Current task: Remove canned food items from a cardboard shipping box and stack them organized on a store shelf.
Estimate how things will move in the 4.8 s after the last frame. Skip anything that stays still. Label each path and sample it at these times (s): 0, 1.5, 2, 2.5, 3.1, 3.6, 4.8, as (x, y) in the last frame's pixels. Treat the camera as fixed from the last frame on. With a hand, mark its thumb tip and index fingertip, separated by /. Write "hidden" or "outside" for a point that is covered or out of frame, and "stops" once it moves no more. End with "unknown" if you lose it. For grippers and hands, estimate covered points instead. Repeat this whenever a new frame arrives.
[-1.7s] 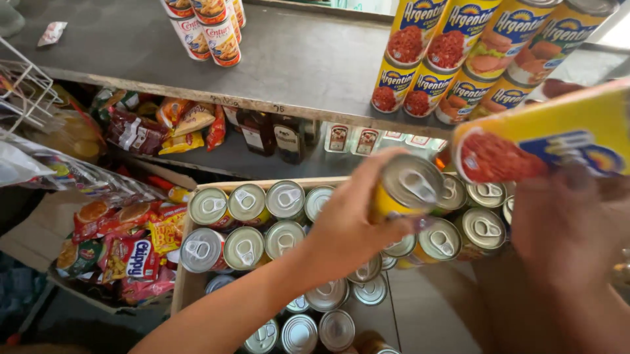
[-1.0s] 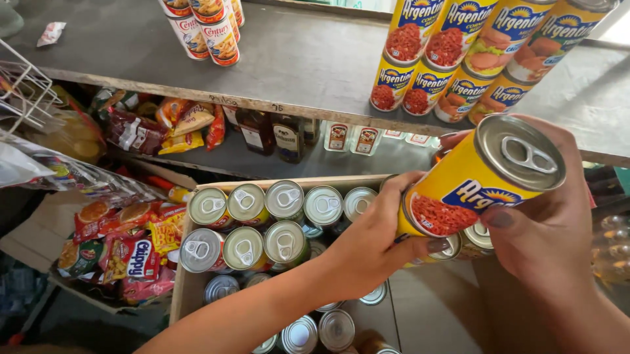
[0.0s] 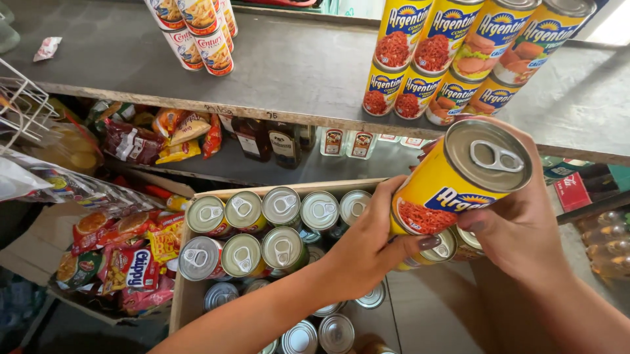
yellow Argentina corned beef can: (406, 228) (383, 205) (346, 82) (353, 87) (348, 89) (347, 97) (347, 97)
yellow Argentina corned beef can: (459, 181) (405, 145) outside (356, 22) (354, 25) hidden hidden
orange-yellow Argentina tocino can: hidden hidden hidden hidden hidden (396, 334) outside
left hand: (424, 240)/(410, 176) (397, 200)/(378, 153) (349, 57)/(336, 24) (357, 67)/(351, 39) (350, 75)/(329, 41) (411, 240)/(418, 211) outside/(410, 349)
right hand: (471, 220)/(478, 127) (425, 174)/(416, 142) (428, 156)/(421, 132) (421, 159)/(414, 135) (426, 159)/(418, 138) (434, 211)/(428, 187) outside/(441, 349)

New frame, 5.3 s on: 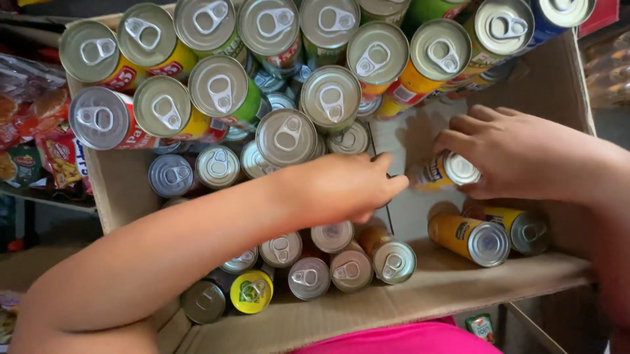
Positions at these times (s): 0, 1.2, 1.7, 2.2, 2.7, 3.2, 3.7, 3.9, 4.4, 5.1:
orange-yellow Argentina tocino can: hidden outside outside (362, 14) (368, 24) (370, 9) (372, 16) (369, 19) (374, 30) (375, 36)
orange-yellow Argentina tocino can: (448, 170) hidden hidden hidden hidden hidden outside outside outside outside
left hand: (363, 210)/(384, 188) (357, 20)/outside (363, 40)/outside (388, 44)/outside (390, 38)/outside (406, 29)/outside (399, 45)/outside (392, 46)/outside (385, 58)/outside (380, 30)/outside

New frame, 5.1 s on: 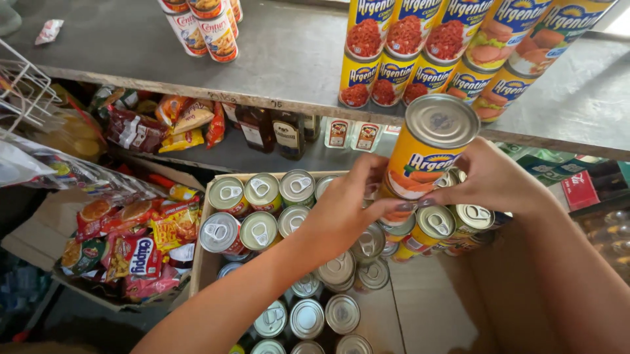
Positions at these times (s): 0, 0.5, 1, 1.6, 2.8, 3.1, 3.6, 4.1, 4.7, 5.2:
orange-yellow Argentina tocino can: (397, 205) (398, 204) (500, 138) (543, 101) (529, 100) stops
orange-yellow Argentina tocino can: (431, 148) (425, 148) outside (620, 34) (603, 28) (601, 39) hidden hidden hidden hidden
orange-yellow Argentina tocino can: outside outside outside outside outside outside outside outside (431, 274) (412, 243)
left hand: (399, 205)/(390, 167) (398, 198)/(389, 170) (393, 196)/(386, 145) (382, 180)/(376, 134) (391, 189)/(387, 142) (398, 191)/(395, 140) (414, 276)/(435, 227) (420, 287)/(444, 248) (442, 302)/(444, 256) (420, 232)/(429, 209)
right hand: (428, 202)/(416, 147) (421, 202)/(410, 153) (586, 132)/(616, 48) (588, 83)/(592, 53) (580, 71)/(568, 55) (589, 65)/(583, 50) unknown

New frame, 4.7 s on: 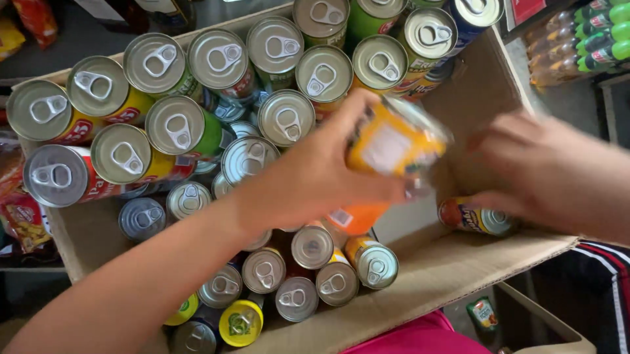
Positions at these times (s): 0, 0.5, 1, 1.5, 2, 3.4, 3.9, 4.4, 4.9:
orange-yellow Argentina tocino can: (386, 165) (335, 147) (334, 186) (347, 199) (451, 207) (462, 263) stops
yellow Argentina corned beef can: (476, 216) (458, 216) (424, 167) (418, 159) (412, 151) hidden (423, 163) (400, 92) outside
yellow Argentina corned beef can: (372, 263) (372, 263) (372, 263) (372, 263) (391, 275) (421, 113) (303, 28) (302, 36) (301, 58)
left hand: (406, 200)/(400, 134) (362, 108)/(371, 68) (380, 134)/(383, 92) (429, 211)/(383, 133) (379, 270)/(388, 237) (403, 168)/(378, 53) (289, 69)/outside (284, 64)/outside (294, 54)/outside
right hand: (475, 211)/(467, 158) (485, 227)/(479, 195) (421, 189)/(418, 145) (420, 244)/(419, 132) (456, 233)/(447, 181) (420, 202)/(425, 111) (443, 177)/(425, 117) unknown

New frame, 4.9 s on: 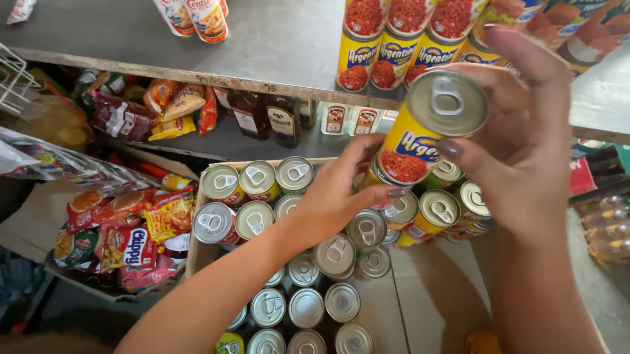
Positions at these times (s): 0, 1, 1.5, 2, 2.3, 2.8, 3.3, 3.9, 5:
yellow Argentina corned beef can: (429, 128) (406, 129) (407, 127) (409, 126) (407, 128) (404, 125) (397, 123) outside hidden
yellow Argentina corned beef can: (384, 185) (379, 194) (381, 194) (383, 193) (384, 194) (385, 191) (385, 189) (308, 38) (327, 89)
left hand: (390, 192)/(386, 138) (386, 193)/(374, 140) (383, 184)/(374, 147) (388, 184)/(375, 141) (385, 182)/(373, 149) (387, 181)/(373, 146) (385, 178)/(377, 137) (304, 18)/outside (386, 197)/(387, 167)
right hand: (440, 144)/(505, 48) (406, 182)/(400, 123) (407, 182)/(405, 122) (409, 177)/(406, 127) (410, 186)/(403, 135) (413, 176)/(399, 151) (407, 171)/(395, 149) (379, 152)/(364, 133) (425, 144)/(424, 123)

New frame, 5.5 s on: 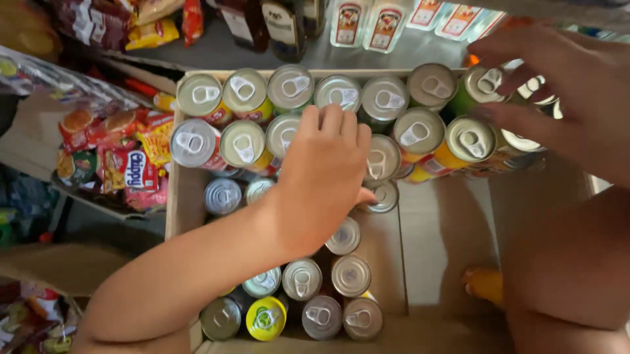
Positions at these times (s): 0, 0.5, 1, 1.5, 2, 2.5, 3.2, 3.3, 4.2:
green-label pull-tab can: (380, 158) (370, 162) (440, 181) (482, 225) (478, 201) stops
silver-lidded pull-tab can: hidden hidden hidden (422, 240) (421, 215) (420, 191) stops
Argentina meat loaf can: (351, 275) (351, 275) (351, 275) (351, 275) (351, 275) (365, 271) (386, 266) (382, 249) (388, 120)
yellow-orange Argentina pull-tab can: (362, 319) (362, 319) (362, 319) (362, 319) (362, 319) (358, 317) (408, 329) (441, 323) (451, 266)
left hand: (370, 204)/(344, 144) (322, 196)/(329, 168) (374, 274)/(397, 254) (416, 232)/(419, 226) (409, 212)/(420, 203) (363, 279)/(398, 250) (363, 275)/(392, 242) (365, 261)/(398, 215) (389, 80)/(409, 53)
right hand: (479, 113)/(478, 50) (393, 195)/(361, 143) (467, 215)/(432, 148) (506, 244)/(502, 193) (463, 255)/(475, 223) (407, 329)/(360, 320) (469, 349)/(409, 306) (505, 348)/(444, 282) (480, 296)/(423, 253)

